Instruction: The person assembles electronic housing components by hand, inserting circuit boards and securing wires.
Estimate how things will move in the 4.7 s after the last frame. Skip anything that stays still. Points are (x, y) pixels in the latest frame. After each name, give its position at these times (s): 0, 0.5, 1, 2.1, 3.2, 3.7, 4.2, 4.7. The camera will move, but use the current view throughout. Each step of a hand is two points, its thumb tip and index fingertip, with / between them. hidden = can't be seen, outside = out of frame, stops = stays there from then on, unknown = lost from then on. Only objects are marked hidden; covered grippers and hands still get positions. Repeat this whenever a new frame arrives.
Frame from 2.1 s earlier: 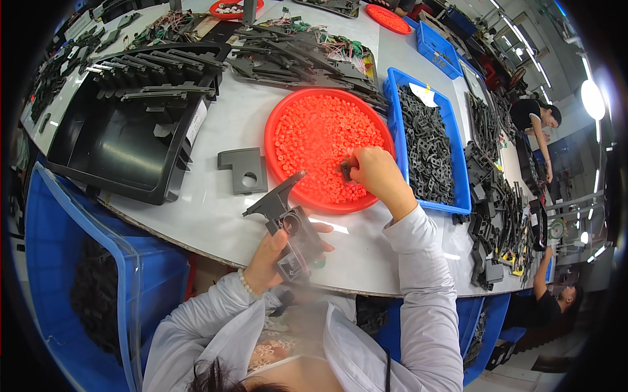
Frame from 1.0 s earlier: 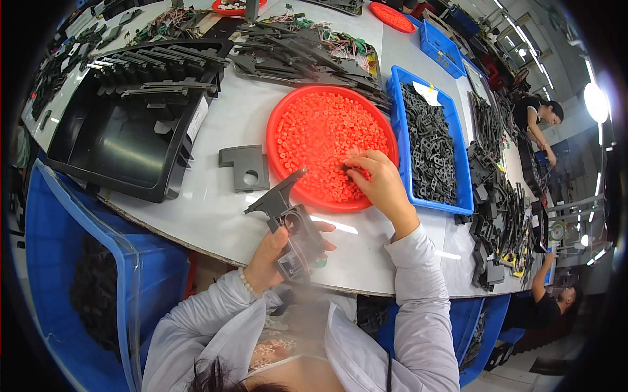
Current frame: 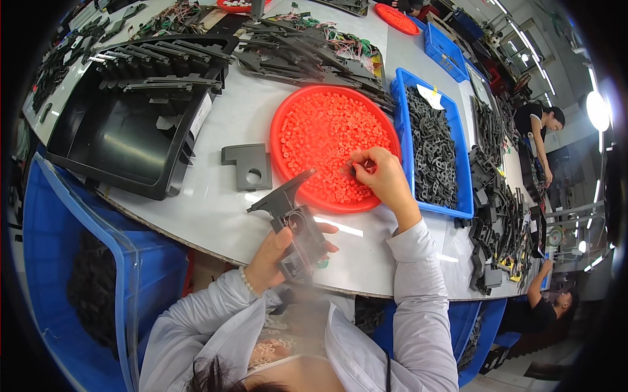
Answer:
right hand: (360, 165)/(360, 160) (362, 173)/(361, 167) (353, 176)/(351, 167) (363, 147)/(364, 145) (356, 174)/(353, 165) (358, 179)/(352, 169) (353, 177)/(349, 165) (356, 174)/(350, 164)

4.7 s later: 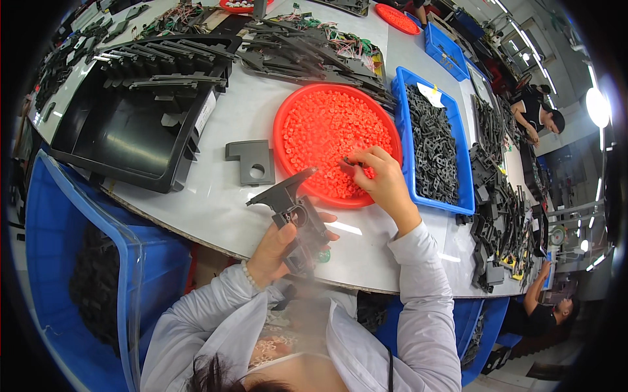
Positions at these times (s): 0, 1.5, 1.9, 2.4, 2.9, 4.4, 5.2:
dark grey plastic housing with wired circuit board: (296, 221) (307, 217) (299, 206) (308, 212) (288, 198) (302, 225) (302, 230)
small black button holder: (349, 162) hidden (321, 225) (336, 233) (317, 214) hidden hidden
left hand: (287, 224)/(315, 200) (317, 249)/(318, 186) (303, 234)/(321, 169) (309, 243)/(330, 166) (305, 214)/(300, 160) (326, 241)/(320, 179) (317, 249)/(313, 184)
right hand: (357, 170)/(351, 160) (336, 245)/(334, 237) (341, 238)/(337, 215) (315, 281)/(306, 244) (317, 258)/(325, 241) (338, 242)/(346, 232) (332, 241)/(341, 231)

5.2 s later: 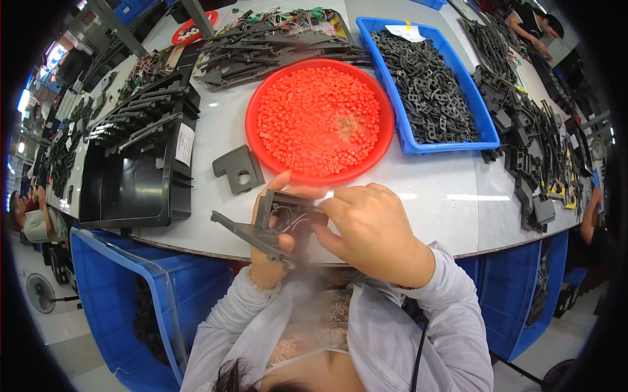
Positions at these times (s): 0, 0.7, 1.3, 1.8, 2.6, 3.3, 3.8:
dark grey plastic housing with wired circuit board: (283, 223) (280, 219) (281, 226) (281, 240) (285, 240) (289, 237) (291, 232)
left hand: (288, 241)/(286, 173) (271, 233)/(283, 178) (280, 247)/(283, 180) (285, 267)/(288, 187) (302, 258)/(295, 196) (310, 248)/(304, 194) (301, 246)/(301, 191)
right hand: (323, 225)/(329, 212) (319, 227)/(325, 205) (322, 233)/(327, 219) (328, 247)/(332, 226) (330, 245)/(333, 222) (330, 241)/(333, 225) (334, 241)/(334, 222)

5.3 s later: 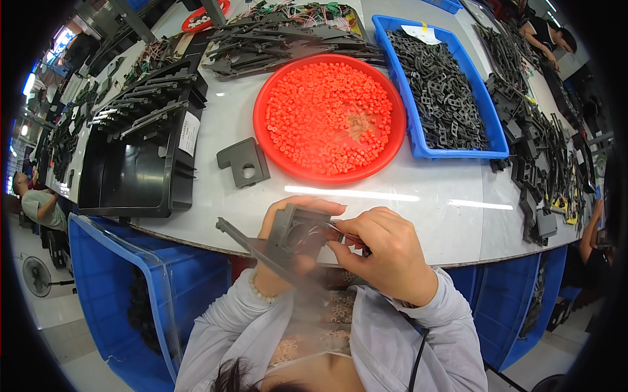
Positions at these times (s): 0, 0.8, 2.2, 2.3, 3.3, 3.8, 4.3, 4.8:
dark grey plastic housing with wired circuit board: (294, 239) (290, 218) (298, 210) (294, 213) (295, 220) (287, 210) (286, 221) (289, 227)
left hand: (312, 256)/(308, 194) (294, 234)/(296, 179) (318, 218)/(325, 193) (291, 221)/(326, 200) (281, 223)/(323, 199) (277, 199)/(289, 171) (285, 215)/(290, 176) (287, 221)/(293, 181)
right hand: (337, 246)/(342, 231) (370, 237)/(367, 221) (312, 273)/(300, 266) (316, 253)/(306, 240) (315, 228)/(310, 213) (382, 219)/(375, 216) (346, 226)/(346, 213) (328, 239)/(332, 218)

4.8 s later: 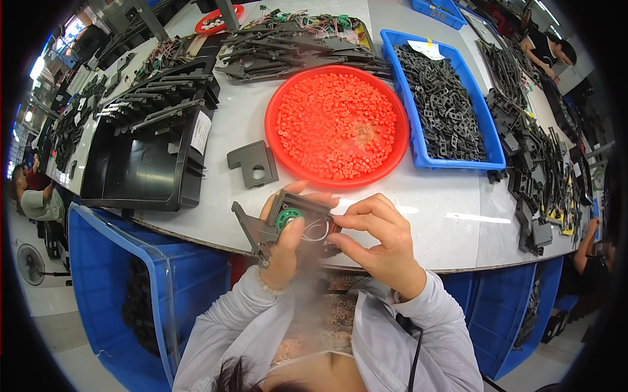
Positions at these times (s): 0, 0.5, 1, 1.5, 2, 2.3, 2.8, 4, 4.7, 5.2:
left hand: (297, 218)/(302, 182) (283, 201)/(291, 172) (294, 209)/(301, 178) (301, 212)/(302, 178) (295, 208)/(295, 187) (297, 209)/(302, 186) (297, 213)/(298, 185) (301, 208)/(297, 185) (300, 202)/(299, 183) (303, 202)/(301, 182)
right hand: (334, 238)/(339, 218) (362, 220)/(350, 220) (331, 243)/(330, 264) (331, 240)/(332, 249) (321, 234)/(318, 231) (322, 240)/(306, 220) (335, 239)/(341, 199) (309, 233)/(315, 227) (351, 229)/(322, 212) (358, 230)/(334, 214)

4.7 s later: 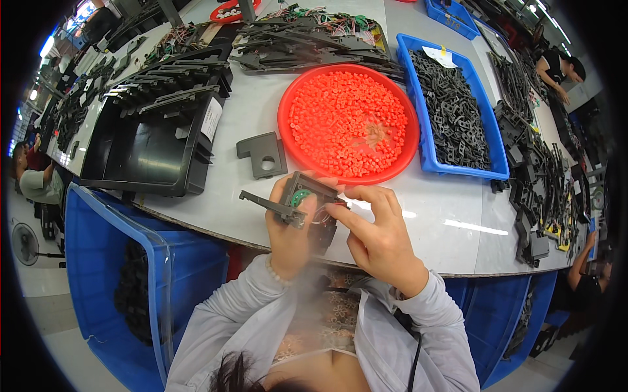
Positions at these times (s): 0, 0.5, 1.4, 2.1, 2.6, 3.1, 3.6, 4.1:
dark grey plastic housing with wired circuit board: (308, 209) (309, 208) (309, 210) (308, 213) (328, 214) (317, 214) (319, 219) (330, 220)
dark grey plastic cover plate: hidden hidden hidden hidden (513, 190) (517, 204) (413, 220) (397, 204)
left hand: (311, 196)/(311, 176) (315, 196)/(313, 176) (314, 199)/(311, 177) (303, 195)/(311, 177) (325, 205)/(330, 186) (314, 203)/(319, 183) (319, 206)/(323, 186) (330, 213)/(332, 190)
right hand: (359, 227)/(333, 207) (366, 228)/(344, 211) (355, 242)/(330, 224) (480, 213)/(487, 201) (510, 195)/(513, 183) (517, 219)/(520, 205) (426, 219)/(427, 208) (388, 235)/(396, 216)

